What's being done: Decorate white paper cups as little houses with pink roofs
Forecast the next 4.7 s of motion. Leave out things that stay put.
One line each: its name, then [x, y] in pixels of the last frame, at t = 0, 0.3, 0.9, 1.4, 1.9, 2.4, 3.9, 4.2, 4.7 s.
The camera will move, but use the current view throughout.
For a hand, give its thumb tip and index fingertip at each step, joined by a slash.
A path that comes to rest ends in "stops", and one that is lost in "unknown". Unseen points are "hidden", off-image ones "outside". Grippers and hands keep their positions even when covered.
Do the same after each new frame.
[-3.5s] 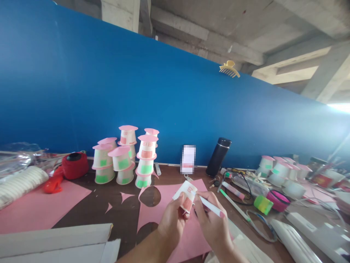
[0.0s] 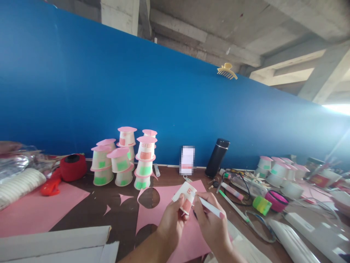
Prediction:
white marker with pink end: [210, 207] [209, 207] [209, 208] [212, 211] [210, 205] [203, 193] [202, 194] [201, 193] [210, 214]
left hand: [183, 192]/[184, 203] [184, 193]/[185, 202] [184, 193]/[185, 201] [182, 192]/[184, 198] [178, 189]/[180, 195] [184, 191]/[187, 190] [191, 198]/[193, 191] [187, 193]/[192, 190] unknown
right hand: [197, 199]/[196, 199] [197, 199]/[195, 200] [196, 199]/[195, 201] [198, 201]/[197, 198] [202, 196]/[202, 186] [202, 188]/[195, 180] [198, 190]/[195, 180] [198, 188]/[196, 180] [200, 201]/[197, 189]

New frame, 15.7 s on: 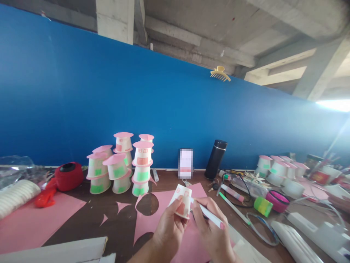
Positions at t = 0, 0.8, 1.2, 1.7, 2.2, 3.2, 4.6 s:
white marker with pink end: [209, 214] [209, 215] [209, 215] [209, 216] [209, 218] [207, 216] [205, 205]
right hand: [195, 205]/[194, 206] [195, 206]/[193, 208] [195, 206]/[194, 208] [196, 206]/[194, 207] [195, 208]/[194, 206] [194, 206]/[192, 206] [196, 196]/[192, 184]

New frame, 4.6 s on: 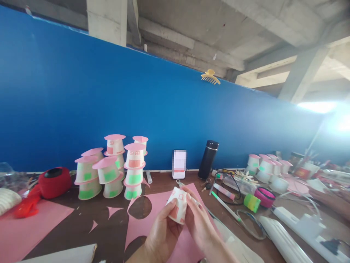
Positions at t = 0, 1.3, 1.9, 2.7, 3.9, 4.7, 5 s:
white marker with pink end: [196, 205] [195, 200] [197, 205] [200, 212] stops

